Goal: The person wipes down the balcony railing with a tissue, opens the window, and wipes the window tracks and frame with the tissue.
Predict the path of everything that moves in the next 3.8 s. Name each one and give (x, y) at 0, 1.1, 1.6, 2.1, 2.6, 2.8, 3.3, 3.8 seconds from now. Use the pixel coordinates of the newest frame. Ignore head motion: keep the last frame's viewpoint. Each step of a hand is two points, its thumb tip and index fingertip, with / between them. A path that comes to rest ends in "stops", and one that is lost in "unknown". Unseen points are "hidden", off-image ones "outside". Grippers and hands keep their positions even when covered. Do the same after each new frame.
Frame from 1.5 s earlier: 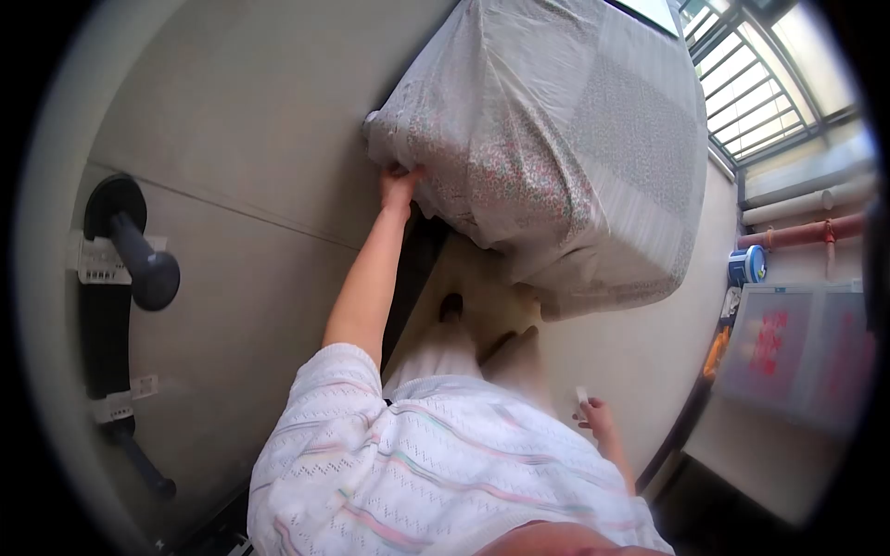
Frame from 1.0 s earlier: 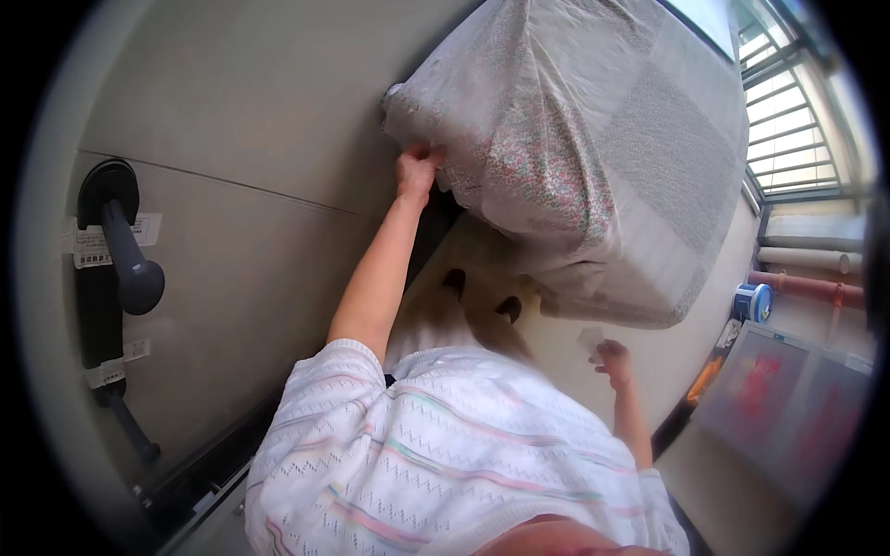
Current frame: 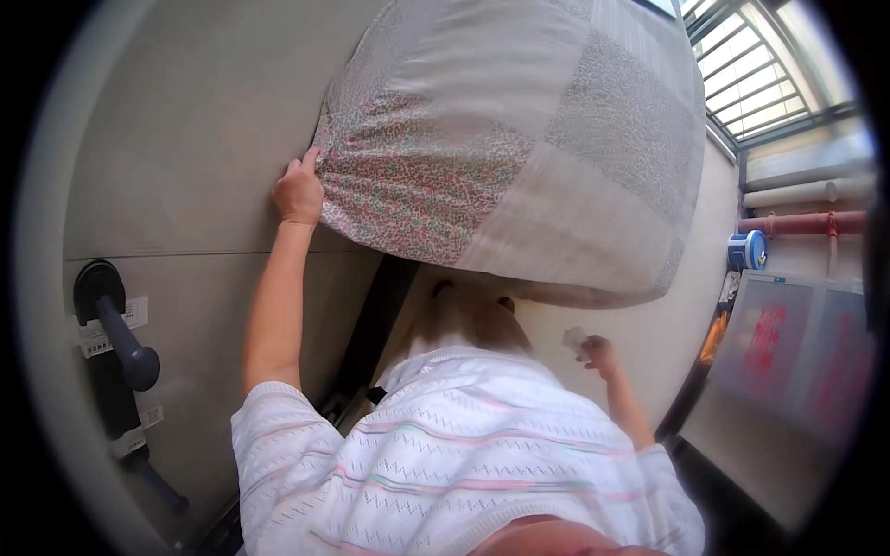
white tissue: (574, 339) (589, 355) (608, 173) (725, 228) (662, 137) (710, 240) (687, 263) (687, 276)
patchwork fabric cover: (549, 118) (559, 92) (543, 103) (541, 91) (533, 79) (525, 82) (499, 88) (495, 78)
left hand: (309, 170)/(311, 151) (338, 145)/(346, 147) (367, 124)/(356, 107) (341, 111)/(340, 115) (338, 114)/(336, 118) (333, 114)/(337, 119) (338, 111)/(334, 118) (332, 109)/(313, 114)
right hand: (584, 344)/(581, 342) (595, 356)/(596, 351) (620, 193)/(623, 186) (725, 235)/(727, 235) (667, 153)/(662, 146) (710, 246)/(711, 241) (684, 277)/(687, 271) (688, 282)/(686, 281)

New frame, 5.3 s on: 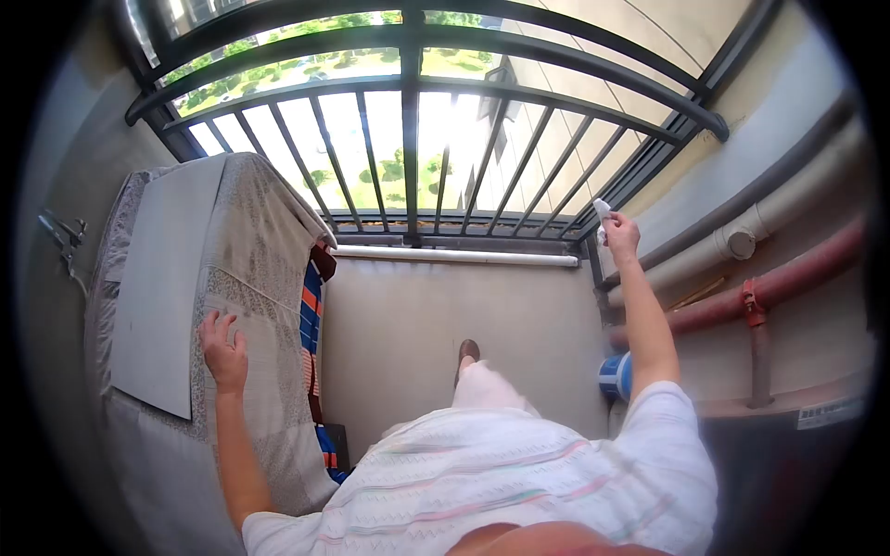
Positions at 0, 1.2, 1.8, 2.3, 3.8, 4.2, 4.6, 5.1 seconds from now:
white tissue: (602, 213) (574, 42) (728, 151) (729, 129) (676, 141) (615, 111) (639, 129) (507, 76)
left hand: (238, 334)/(233, 318) (439, 14)/(446, 10) (425, 18)/(423, 14) (421, 18)/(416, 13) (425, 15)/(423, 11) (430, 14)/(427, 11) (444, 14)/(444, 9) (461, 11)/(465, 7)
right hand: (604, 218)/(604, 216) (575, 47)/(578, 53) (730, 147)/(731, 150) (731, 127)/(731, 129) (680, 131)/(680, 133) (624, 107)/(623, 107) (644, 116)/(644, 117) (509, 82)/(509, 82)

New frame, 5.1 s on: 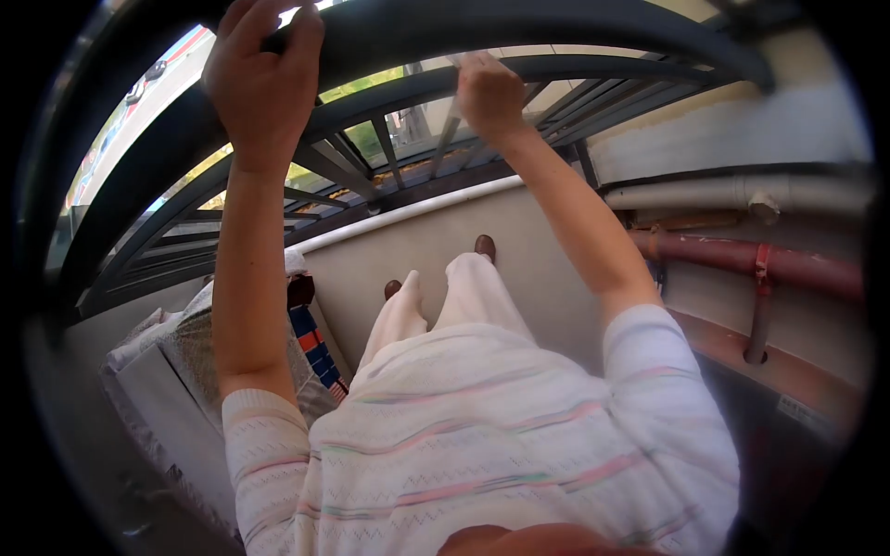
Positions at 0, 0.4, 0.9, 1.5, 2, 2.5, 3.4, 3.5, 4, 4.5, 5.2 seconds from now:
white tissue: (459, 60) (314, 126) (450, 105) (393, 74) (309, 136) (313, 140) (511, 60) (589, 61) (703, 84) (670, 78) (475, 55)
left hand: (311, 8)/outside (220, 214)/(226, 202) (292, 259)/(296, 253) (265, 284)/(267, 277) (255, 264)/(257, 259) (277, 272)/(279, 268) (341, 245)/(345, 239) (354, 234)/(359, 227) (463, 173)/(470, 168) (487, 155)/(493, 151) (368, 239)/(373, 233)
right hand: (467, 73)/(466, 73) (332, 128)/(325, 116) (445, 87)/(434, 86) (401, 81)/(400, 72) (308, 129)/(303, 125) (307, 125)/(302, 124) (516, 71)/(515, 66) (591, 67)/(590, 64) (705, 79)/(705, 76) (677, 72)/(675, 69) (476, 74)/(468, 64)

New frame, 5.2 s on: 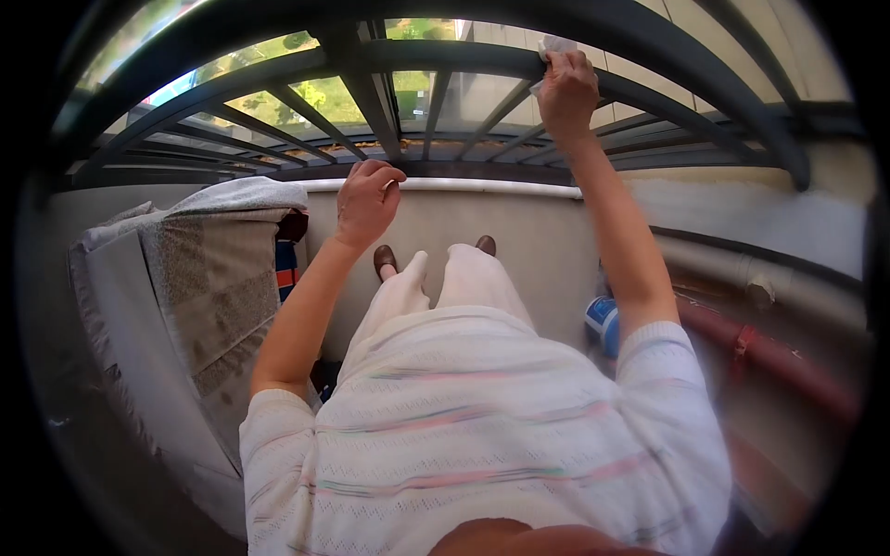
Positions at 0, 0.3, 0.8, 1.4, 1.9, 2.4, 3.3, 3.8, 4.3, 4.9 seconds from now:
white tissue: (555, 49) (413, 34) (492, 43) (682, 102) (747, 157) (612, 151) (324, 45) (315, 55) (312, 45) (139, 117)
left hand: (393, 183)/(400, 179) (330, 221)/(336, 217) (329, 235)/(333, 232) (470, 203)/(476, 200) (515, 196)/(520, 194) (594, 168)/(594, 153) (304, 47)/(294, 38) (311, 54)/(304, 53) (306, 48)/(303, 48) (129, 117)/(131, 120)
right hand: (549, 66)/(546, 54) (418, 65)/(407, 52) (495, 69)/(487, 56) (671, 121)/(677, 108) (741, 162)/(740, 160) (627, 151)/(616, 139) (465, 29)/(458, 23) (466, 28)/(459, 26) (461, 27)/(454, 25) (499, 32)/(497, 24)

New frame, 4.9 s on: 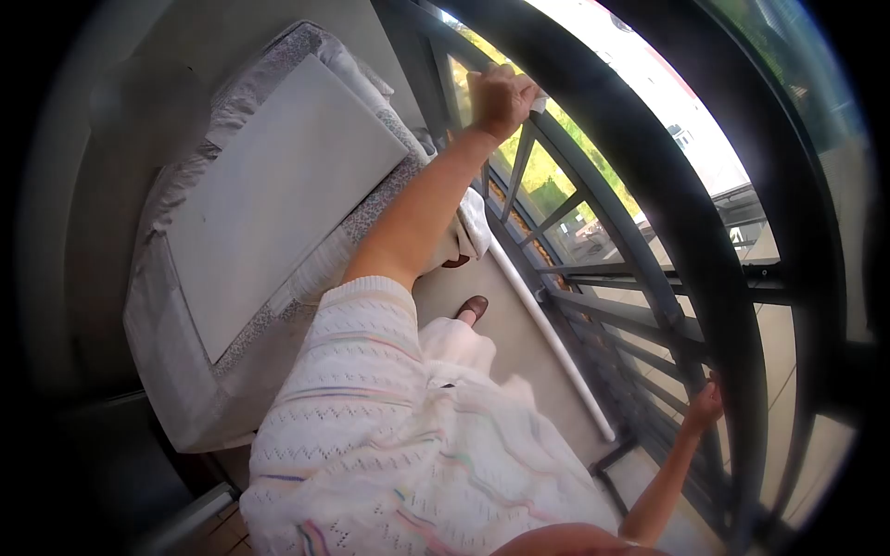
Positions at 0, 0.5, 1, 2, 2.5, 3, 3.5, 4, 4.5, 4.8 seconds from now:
white tissue: (538, 101) (414, 6) outside (560, 222) (580, 189) (661, 288) (751, 342) (533, 13) outside outside
left hand: (533, 85)/(529, 88) outside/(407, 2) outside (558, 215)/(569, 219) (582, 173)/(581, 168) (660, 290)/(659, 285) (753, 330)/(752, 320) (541, 8)/(535, 7) outside outside

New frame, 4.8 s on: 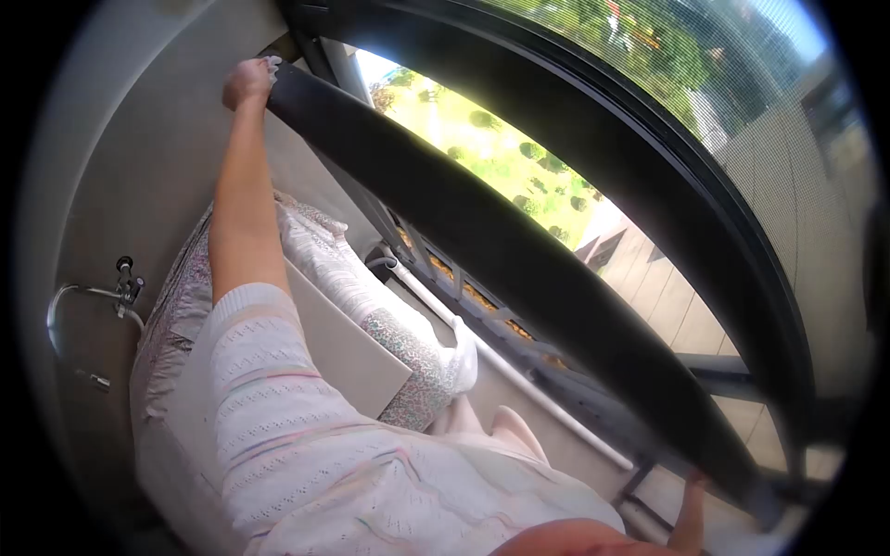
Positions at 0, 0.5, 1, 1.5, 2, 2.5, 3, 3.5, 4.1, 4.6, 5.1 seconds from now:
white tissue: (273, 67) (335, 114) outside outside (471, 31) (804, 437) (795, 356) (490, 38) (356, 30) outside (431, 18)
left hand: (264, 59)/(260, 64) (324, 97)/(323, 90) outside outside (476, 17)/(475, 17) (806, 435)/(802, 432) (798, 356)/(794, 352) (491, 21)/(473, 19) (348, 24)/(349, 33) outside (429, 25)/(425, 13)
right hand: (703, 447)/(711, 438) (701, 447)/(707, 439) (734, 493)/(734, 485) (814, 450)/(821, 435) (821, 439)/(823, 423) (820, 434)/(822, 419) (816, 428)/(819, 413) (800, 437)/(818, 427) (808, 438)/(815, 431) (820, 449)/(819, 440) unknown

